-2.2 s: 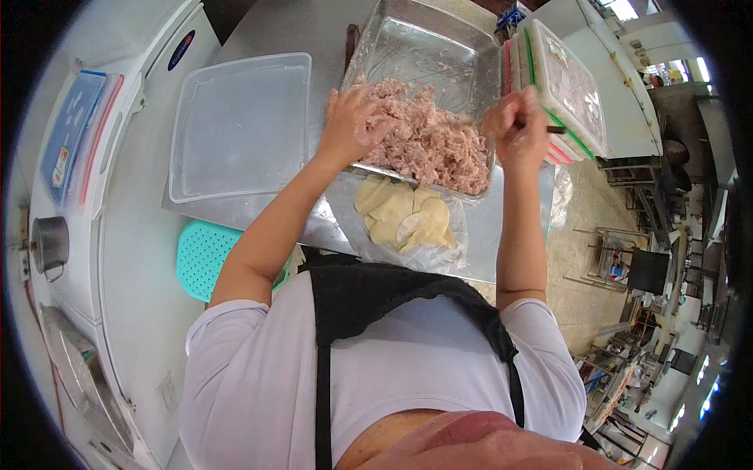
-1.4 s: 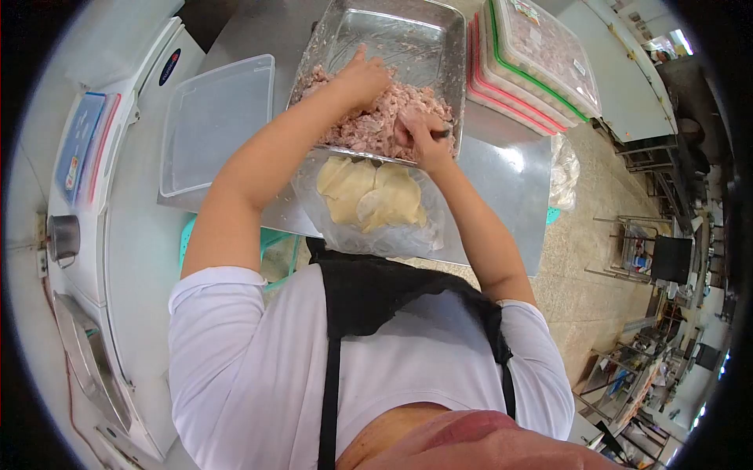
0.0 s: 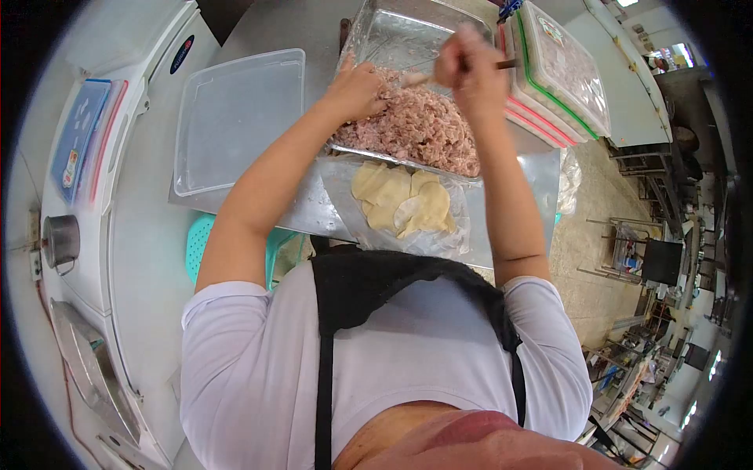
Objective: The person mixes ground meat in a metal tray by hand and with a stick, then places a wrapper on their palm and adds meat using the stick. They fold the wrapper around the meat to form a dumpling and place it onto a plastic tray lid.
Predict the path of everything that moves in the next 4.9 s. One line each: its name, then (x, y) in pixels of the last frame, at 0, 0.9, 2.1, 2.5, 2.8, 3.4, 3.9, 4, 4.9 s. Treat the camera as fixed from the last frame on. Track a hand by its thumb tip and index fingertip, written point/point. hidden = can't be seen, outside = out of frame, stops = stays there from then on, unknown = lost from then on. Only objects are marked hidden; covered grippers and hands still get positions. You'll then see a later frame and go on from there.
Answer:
wooden mixing stick: (456, 73) (473, 83) (472, 83) (474, 110) (509, 101) (466, 98) (450, 93) (463, 92) (495, 141)
pile of ground meat: (412, 125) (424, 134) (414, 125) (419, 125) (436, 133) (413, 125) (404, 121) (410, 123) (436, 133)
left hand: (377, 101)/(383, 87) (405, 106)/(409, 89) (378, 115)/(376, 99) (402, 125)/(406, 115) (415, 103)/(424, 94) (407, 110)/(408, 94) (392, 84)/(399, 77) (399, 94)/(403, 85) (413, 94)/(426, 86)
right hand: (459, 25)/(452, 64) (475, 40)/(464, 75) (474, 43)/(466, 75) (474, 68)/(471, 98) (510, 60)/(498, 91) (469, 61)/(464, 89) (439, 63)/(440, 89) (454, 53)/(453, 83) (485, 115)/(486, 139)

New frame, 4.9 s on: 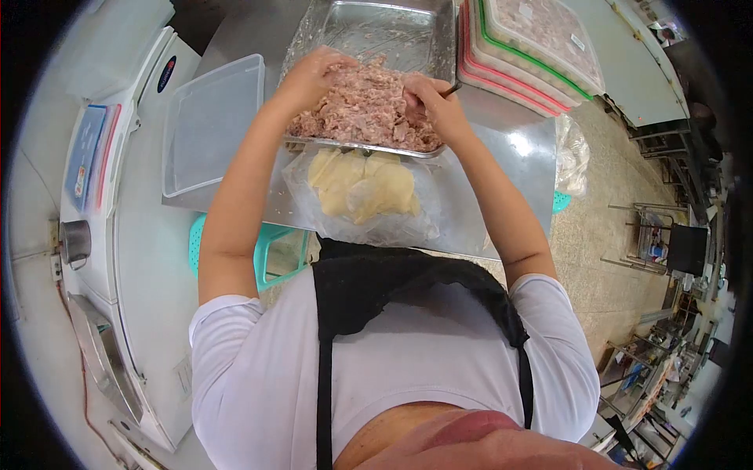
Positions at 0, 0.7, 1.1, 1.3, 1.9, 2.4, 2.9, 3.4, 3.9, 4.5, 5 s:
wooden mixing stick: (428, 103) (322, 43) (313, 73) (351, 91) (394, 57) (326, 61) (366, 71) (394, 110) (390, 131) (387, 115) (391, 122)
pile of ground meat: (365, 108) (323, 103) (306, 100) (309, 97) (341, 100) (341, 102) (333, 100) (341, 99) (363, 99) stops
left hand: (342, 74)/(355, 63) (276, 73)/(284, 59) (274, 79)/(281, 59) (278, 81)/(287, 61) (298, 90)/(297, 69) (303, 96)/(306, 75) (301, 94)/(306, 78) (314, 87)/(321, 69) (309, 96)/(316, 76) (315, 74)/(316, 70) (337, 72)/(347, 63)
right hand: (408, 76)/(418, 103) outside/(326, 24) (311, 35)/(317, 67) (334, 61)/(345, 91) (377, 30)/(382, 59) (305, 32)/(317, 60) (373, 28)/(369, 60) (378, 76)/(379, 106) (369, 110)/(375, 133) (367, 97)/(372, 123) (372, 102)/(376, 127)

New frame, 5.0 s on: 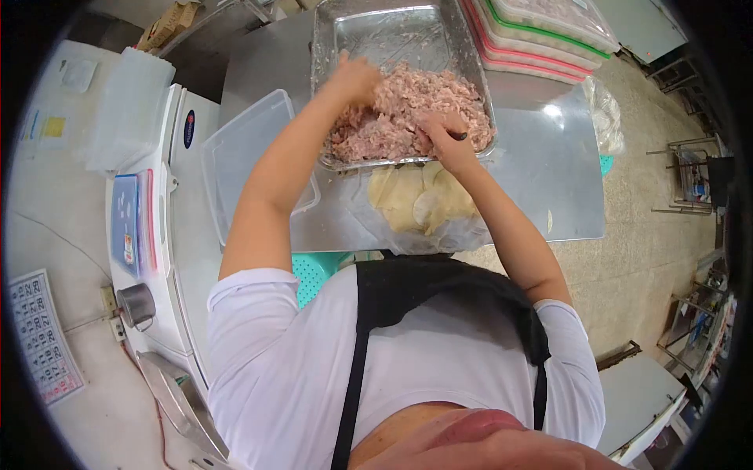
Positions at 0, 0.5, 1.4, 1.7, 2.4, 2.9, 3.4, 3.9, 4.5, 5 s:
wooden mixing stick: (442, 133) (464, 114) (368, 46) (398, 76) (436, 91) (392, 69) (420, 69) (389, 94) (334, 71) (312, 52)
pile of ground meat: (407, 114) (397, 112) (378, 112) (383, 115) (387, 117) (380, 115) (384, 113) (377, 113) (355, 117) (338, 115)
left hand: (367, 90)/(373, 78) (350, 80)/(340, 70) (348, 121)/(340, 106) (353, 117)/(343, 103) (352, 79)/(350, 71) (368, 103)/(359, 89) (354, 107)/(355, 97) (373, 111)/(370, 101) (333, 104)/(340, 98) (287, 110)/(292, 97)
right hand: (419, 116)/(429, 140) (433, 96)/(445, 121) (345, 7)/(361, 36) (374, 45)/(388, 72) (410, 59)/(426, 88) (371, 42)/(382, 66) (405, 31)/(409, 57) (373, 65)/(380, 93) (328, 31)/(336, 61) (299, 13)/(306, 37)

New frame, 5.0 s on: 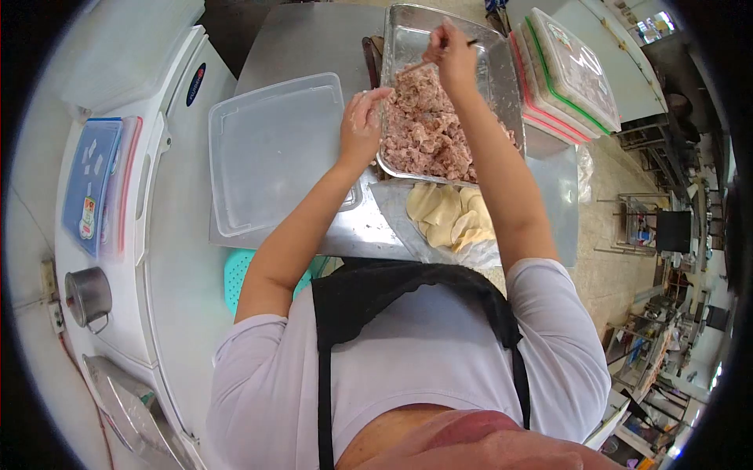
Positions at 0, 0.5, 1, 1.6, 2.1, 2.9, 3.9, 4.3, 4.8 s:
wooden mixing stick: (433, 59) (484, 123) (463, 85) (472, 88) (470, 85) (514, 106) (508, 129) (522, 143) (523, 126)
pile of ground meat: (433, 127) (467, 141) (462, 139) (463, 142) (464, 144) (470, 141) (457, 139) (463, 142) (464, 139)
left hand: (378, 101)/(387, 89) (414, 120)/(421, 104) (418, 124)/(422, 107) (419, 123)/(419, 112) (419, 126)/(418, 114) (438, 114)/(436, 95) (406, 104)/(405, 98) (411, 111)/(406, 102) (422, 110)/(424, 93)
right hand: (442, 18)/(434, 42) (474, 95)/(478, 119) (459, 58)/(454, 76) (465, 53)/(462, 75) (466, 51)/(462, 72) (502, 76)/(503, 100) (502, 104)/(498, 126) (520, 123)/(511, 141) (521, 99)/(516, 121)

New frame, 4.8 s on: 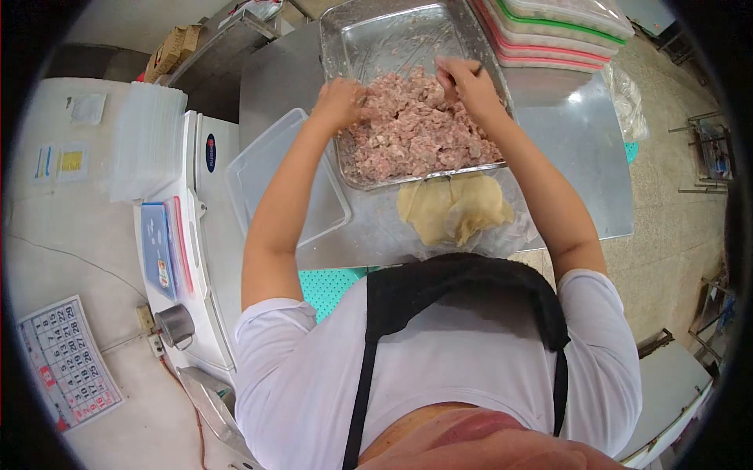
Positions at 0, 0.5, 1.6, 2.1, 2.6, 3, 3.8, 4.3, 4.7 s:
wooden mixing stick: (461, 86) (399, 81) (393, 66) (429, 91) (408, 93) (439, 110) (465, 114) (448, 113) (462, 60)
left hand: (373, 112)/(371, 92) (376, 111)/(369, 101) (370, 99)/(365, 95) (368, 111)/(363, 105) (357, 126)/(362, 120) (363, 123)/(366, 115) (378, 102)/(372, 96) (379, 105)/(374, 99) (382, 119)/(378, 113)
right hand: (439, 56)/(450, 84) (378, 57)/(388, 80) (370, 32)/(382, 60) (408, 67)/(414, 91) (386, 70)/(394, 93) (415, 92)/(423, 115) (441, 91)/(448, 119) (426, 87)/(434, 113) (459, 16)/(458, 36)

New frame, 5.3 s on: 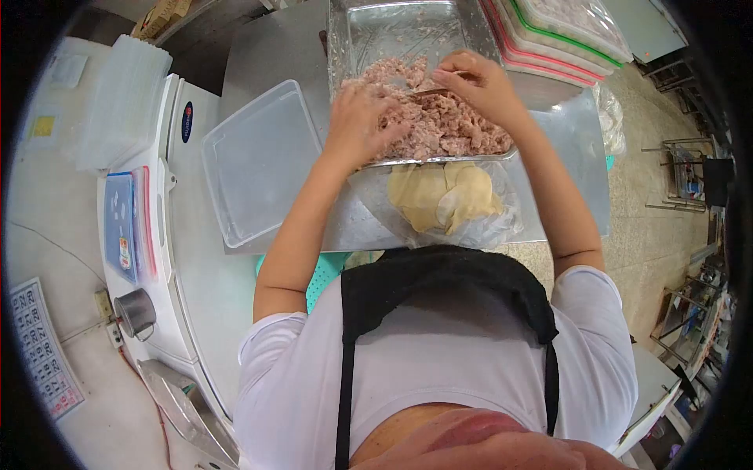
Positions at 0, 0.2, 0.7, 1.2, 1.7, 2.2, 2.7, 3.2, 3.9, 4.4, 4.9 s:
wooden mixing stick: (440, 90) (429, 103) (493, 99) (523, 109) (410, 91) (396, 84) (382, 97) (409, 59) (417, 47) (411, 104) (432, 68)
pile of ground meat: (424, 115) (420, 114) (456, 122) (445, 119) (406, 121) (412, 123) (406, 129) (423, 117) (421, 119) (414, 123) (428, 120)
left hand: (399, 118)/(392, 104) (424, 147)/(415, 121) (386, 104)/(384, 86) (367, 106)/(373, 87) (342, 114)/(348, 98) (341, 112)/(342, 96) (335, 110)/(329, 92) (327, 113)/(319, 91) (326, 115)/(315, 92) (339, 114)/(326, 90) (339, 110)/(327, 89)
right hand: (439, 68)/(441, 78) (445, 103)/(448, 102) (523, 100)/(525, 98) (550, 99)/(553, 94) (423, 89)/(430, 88) (412, 83)/(418, 81) (399, 94)/(406, 89) (423, 49)/(430, 51) (427, 43)/(434, 43) (430, 104)/(435, 103) (454, 66)/(459, 67)

